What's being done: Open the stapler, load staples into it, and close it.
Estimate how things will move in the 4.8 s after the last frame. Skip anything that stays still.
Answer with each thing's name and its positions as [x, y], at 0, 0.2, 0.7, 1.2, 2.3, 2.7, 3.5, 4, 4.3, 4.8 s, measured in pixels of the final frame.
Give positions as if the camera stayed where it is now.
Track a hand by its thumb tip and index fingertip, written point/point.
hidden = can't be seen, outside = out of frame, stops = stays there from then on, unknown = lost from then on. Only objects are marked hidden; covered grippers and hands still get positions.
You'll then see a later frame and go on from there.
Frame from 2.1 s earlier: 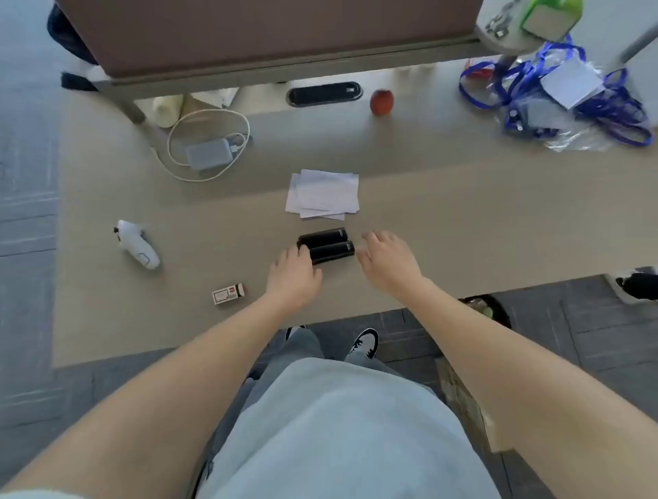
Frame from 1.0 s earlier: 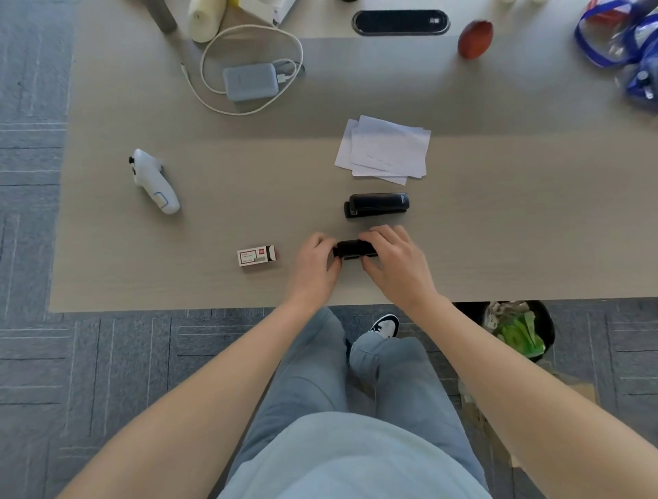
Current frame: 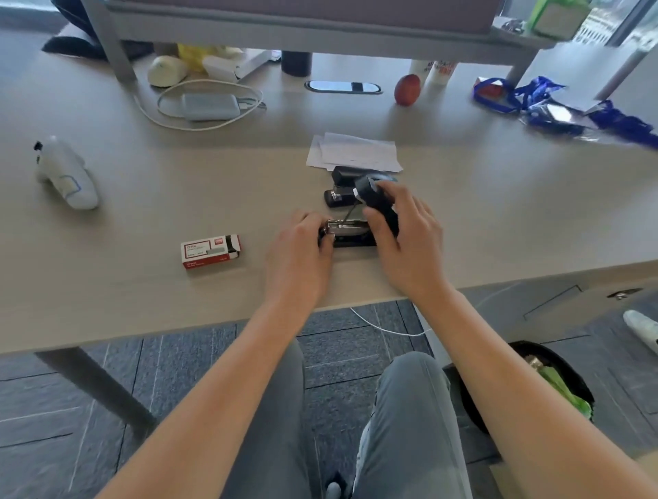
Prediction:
black stapler: [355, 228] [366, 229] [382, 229] [382, 227] [382, 227] [382, 227] [382, 227] [367, 230] [377, 230] [375, 229]
red and white staple box: [210, 251] [210, 251] [210, 251] [210, 251] [239, 248] [246, 249] [246, 249] [236, 250] stops
small strip of staples: hidden hidden hidden hidden hidden hidden [267, 225] [384, 215] [399, 207] [405, 208]
left hand: [326, 230]/[328, 225] [325, 230]/[327, 223] [325, 232]/[326, 223] [272, 249]/[279, 234] [236, 253]/[231, 223] [240, 256]/[241, 232] [242, 258]/[237, 224] [341, 254]/[333, 214] [355, 254]/[334, 209] [354, 255]/[334, 210]
right hand: [372, 207]/[380, 188] [398, 197]/[401, 185] [435, 212]/[417, 240] [314, 241]/[315, 248] [260, 258]/[256, 235] [264, 255]/[266, 235] [272, 223]/[269, 225] [384, 217]/[381, 208] [398, 214]/[395, 202] [403, 211]/[390, 209]

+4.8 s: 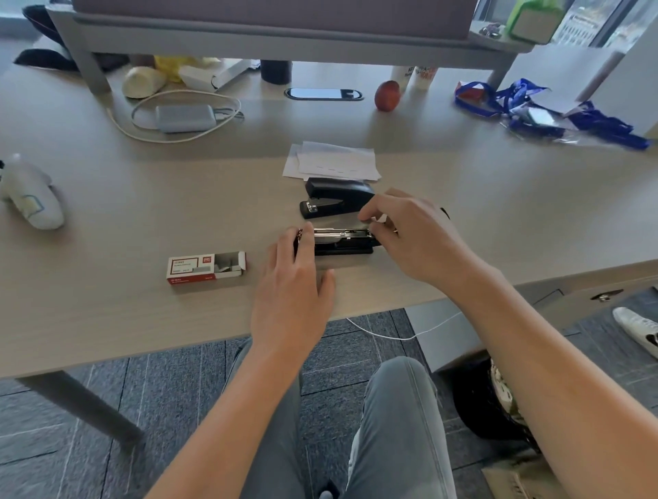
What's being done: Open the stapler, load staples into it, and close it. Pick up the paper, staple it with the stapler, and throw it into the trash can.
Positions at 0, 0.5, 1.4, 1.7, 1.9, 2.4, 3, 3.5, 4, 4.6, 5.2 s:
black stapler: [350, 241] [348, 240] [343, 241] [338, 242] [333, 242] [330, 242] [343, 243] [360, 240] [339, 236] [363, 236] [412, 203]
white paper sheet: [337, 162] [337, 162] [337, 162] [337, 162] [337, 162] [337, 162] [337, 162] [337, 162] [337, 162] [337, 162] [359, 161]
small strip of staples: [378, 219] [366, 228] [357, 233] [346, 232] [333, 233] [322, 233] hidden hidden hidden hidden hidden
left hand: [327, 268]/[306, 223] [327, 269]/[303, 222] [326, 269]/[299, 220] [320, 270]/[292, 222] [319, 270]/[292, 224] [315, 270]/[292, 226] [323, 273]/[307, 222] [328, 269]/[310, 225] [325, 275]/[296, 209] [334, 234]/[314, 191] [353, 176]/[360, 153]
right hand: [376, 223]/[363, 220] [369, 227]/[357, 225] [364, 231]/[354, 227] [357, 231]/[348, 229] [348, 231]/[337, 230] [349, 238]/[328, 230] [362, 240]/[350, 237] [400, 220]/[404, 217] [337, 251]/[334, 216] [363, 253]/[372, 239] [409, 209]/[423, 210]

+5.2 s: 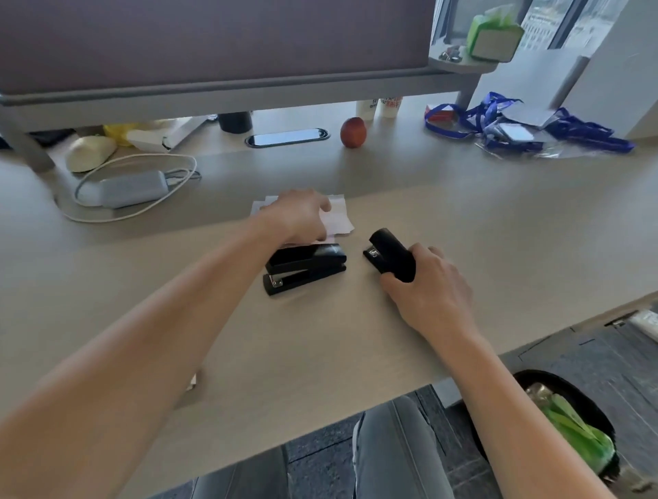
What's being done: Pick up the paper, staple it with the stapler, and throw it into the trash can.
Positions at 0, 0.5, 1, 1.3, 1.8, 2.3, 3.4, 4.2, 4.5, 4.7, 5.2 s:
black stapler: [392, 256] [387, 249] [403, 238] [409, 271] [399, 308] [400, 313] [385, 319] [356, 305] [337, 301] stops
white paper sheet: [327, 214] [330, 209] [337, 175] [355, 187] [365, 229] [370, 226] [372, 232] [299, 226] [298, 231] [326, 241] [352, 267]
left hand: [321, 235]/[327, 205] [310, 219]/[311, 231] [304, 159]/[299, 178] [324, 154]/[332, 170] [346, 191]/[356, 204] [353, 185]/[361, 200] [330, 260]/[338, 270] [260, 253]/[275, 251] [248, 260]/[234, 226] [264, 269]/[274, 238] [293, 282]/[304, 283]
right hand: [387, 269]/[404, 265] [386, 261]/[399, 259] [396, 250]/[398, 245] [415, 253]/[397, 272] [394, 299]/[384, 303] [392, 300]/[377, 306] [374, 284]/[363, 310] [358, 327]/[361, 314] [325, 314]/[338, 263] [367, 267]/[401, 206] [422, 240]/[420, 256]

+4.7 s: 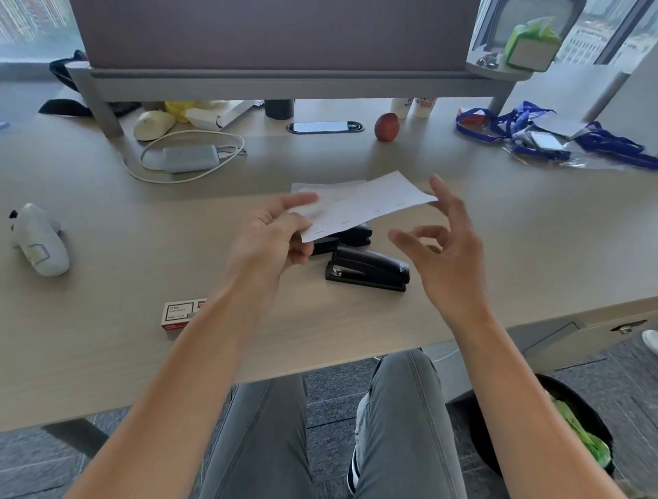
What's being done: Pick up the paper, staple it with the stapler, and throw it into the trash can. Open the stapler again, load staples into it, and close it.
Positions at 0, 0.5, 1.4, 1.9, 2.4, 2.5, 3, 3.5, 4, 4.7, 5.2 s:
black stapler: [344, 238] [344, 238] [344, 238] [344, 238] [344, 238] [344, 238] [344, 238] [344, 238] [344, 238] [344, 238] [334, 226]
white paper sheet: [360, 205] [381, 225] [491, 285] outside outside outside [596, 442] [571, 432] [590, 455] hidden hidden
left hand: [306, 224]/[317, 199] [330, 235]/[340, 235] [416, 248]/[433, 250] [612, 369]/[624, 370] [655, 433]/outside [646, 430]/[652, 428] [570, 471]/[535, 443] [567, 465]/[529, 442] [549, 450]/[524, 420] [410, 308]/[393, 289] [316, 228]/[300, 217]
right hand: [392, 231]/[427, 183] [441, 212]/[438, 225] [563, 282]/[529, 281] outside outside outside [600, 473]/[607, 476] [578, 456]/[578, 459] [600, 409]/[585, 409] [407, 268]/[404, 258] [368, 222]/[364, 210]

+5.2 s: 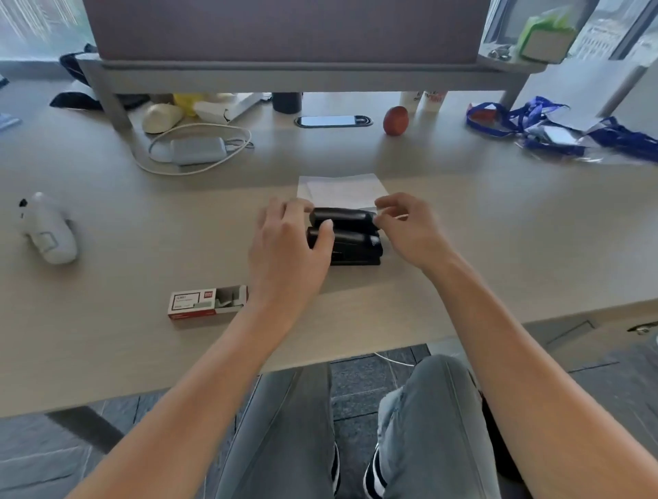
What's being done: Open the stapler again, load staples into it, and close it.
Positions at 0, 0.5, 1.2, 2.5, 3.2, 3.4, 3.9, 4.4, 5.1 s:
black stapler: [343, 219] [350, 196] [343, 291] [365, 307] [324, 323] stops
red and white staple box: [206, 302] [206, 302] [206, 302] [206, 302] [218, 301] [216, 301] [219, 299] [223, 296] [228, 292]
left hand: [326, 219]/[310, 208] [328, 185]/[331, 197] [310, 300]/[311, 271] [309, 301]/[300, 284] [189, 319]/[195, 287] [195, 316]/[203, 292] [194, 317]/[203, 292] [192, 315]/[203, 289] [192, 313]/[204, 286]
right hand: [378, 216]/[375, 204] [373, 201]/[370, 185] [370, 292]/[370, 259] [414, 276]/[403, 305] [242, 287]/[234, 279] [235, 287]/[225, 289] [219, 295]/[231, 293] [232, 293]/[244, 291] [241, 292]/[247, 291]

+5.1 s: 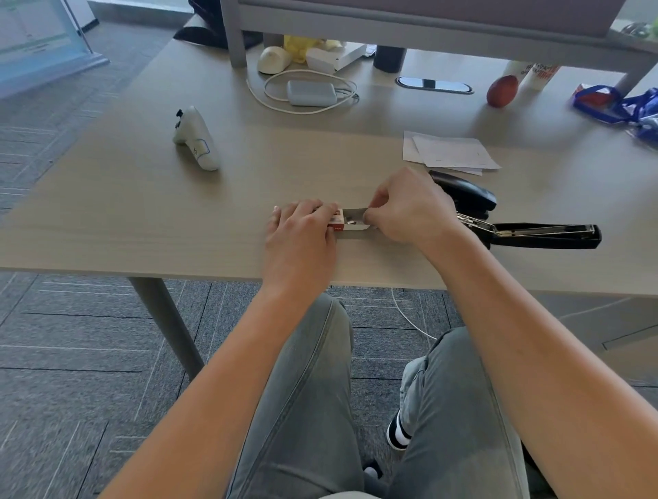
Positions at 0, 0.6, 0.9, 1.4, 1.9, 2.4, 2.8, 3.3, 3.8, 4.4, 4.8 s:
black stapler: [487, 233] [487, 233] [509, 228] [517, 225] [513, 223] [508, 223] [507, 224] [505, 223] stops
red and white staple box: [342, 219] [327, 220] stops
small strip of staples: hidden [471, 198] [506, 211] [500, 220] [492, 221] [491, 221] [491, 221] [490, 220] [496, 218] [494, 221] [489, 221]
left hand: [325, 225]/[334, 205] [404, 227]/[410, 193] [444, 236]/[435, 198] [447, 242]/[435, 205] [446, 242]/[433, 207] [445, 242]/[433, 209] stops
right hand: [367, 215]/[370, 217] [475, 198]/[466, 191] [505, 218]/[502, 208] [506, 219]/[495, 210] [502, 218]/[489, 209] [504, 217]/[487, 214] [499, 217]/[486, 213] [507, 215]/[483, 209] [510, 217]/[495, 211] [508, 219]/[492, 215] [505, 219]/[486, 215]

